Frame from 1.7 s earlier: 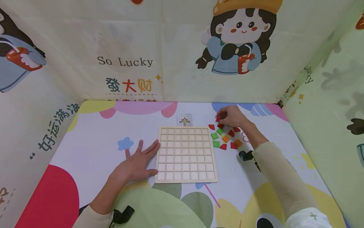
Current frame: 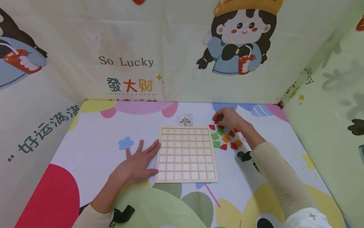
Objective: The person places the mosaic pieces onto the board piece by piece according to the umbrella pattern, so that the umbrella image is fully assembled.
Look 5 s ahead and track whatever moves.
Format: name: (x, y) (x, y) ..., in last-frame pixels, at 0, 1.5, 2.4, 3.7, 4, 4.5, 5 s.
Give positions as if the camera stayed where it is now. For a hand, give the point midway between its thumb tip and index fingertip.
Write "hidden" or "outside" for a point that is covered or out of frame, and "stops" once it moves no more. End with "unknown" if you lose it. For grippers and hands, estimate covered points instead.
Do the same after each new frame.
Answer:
red triangle tile: (216, 122) (207, 124) (188, 135) (185, 137) stops
right hand: (215, 122) (208, 125) (188, 136) (184, 140) (184, 139) (185, 140) (190, 135)

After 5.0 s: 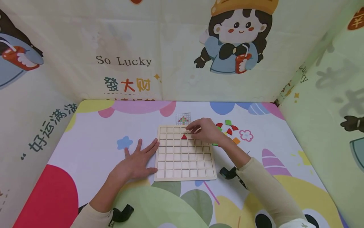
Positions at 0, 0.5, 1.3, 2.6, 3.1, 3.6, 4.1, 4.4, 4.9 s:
green square tile: (213, 134) (213, 134) (213, 134) (213, 134) (213, 134) (207, 135) (200, 137) (194, 141) (186, 143)
right hand: (189, 134) (197, 131) (214, 132) (215, 135) (214, 135) (208, 136) (201, 139) (194, 142) (187, 144)

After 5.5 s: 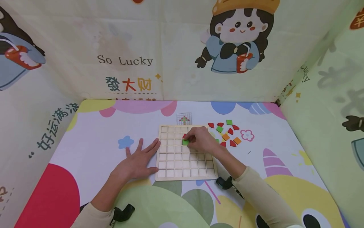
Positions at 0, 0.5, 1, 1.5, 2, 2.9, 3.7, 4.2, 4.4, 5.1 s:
right hand: (185, 144) (185, 145) (186, 145) (186, 146) (192, 145) (229, 140) (230, 145) stops

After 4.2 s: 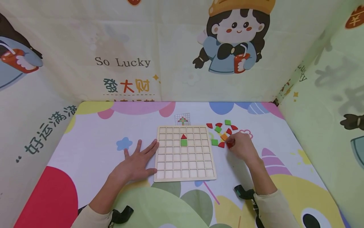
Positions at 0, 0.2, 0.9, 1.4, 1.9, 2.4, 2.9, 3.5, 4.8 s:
red quarter-circle tile: (230, 144) (230, 144) (229, 144) (224, 141) (213, 139) (203, 140) (194, 142) (191, 143) (190, 143)
right hand: (228, 146) (227, 146) (227, 145) (223, 142) (212, 141) (201, 142) (193, 144) (190, 146) (190, 145)

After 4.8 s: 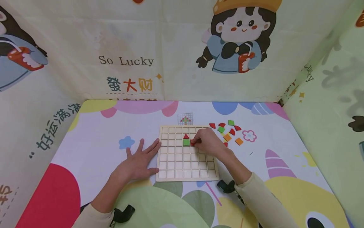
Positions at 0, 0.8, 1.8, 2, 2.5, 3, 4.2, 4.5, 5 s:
red quarter-circle tile: (238, 128) (238, 128) (238, 128) (238, 128) (238, 128) (237, 128) (217, 135) (211, 139) (204, 146)
right hand: (192, 145) (194, 144) (237, 128) (238, 128) (237, 128) (237, 129) (215, 138) (209, 142) (202, 149)

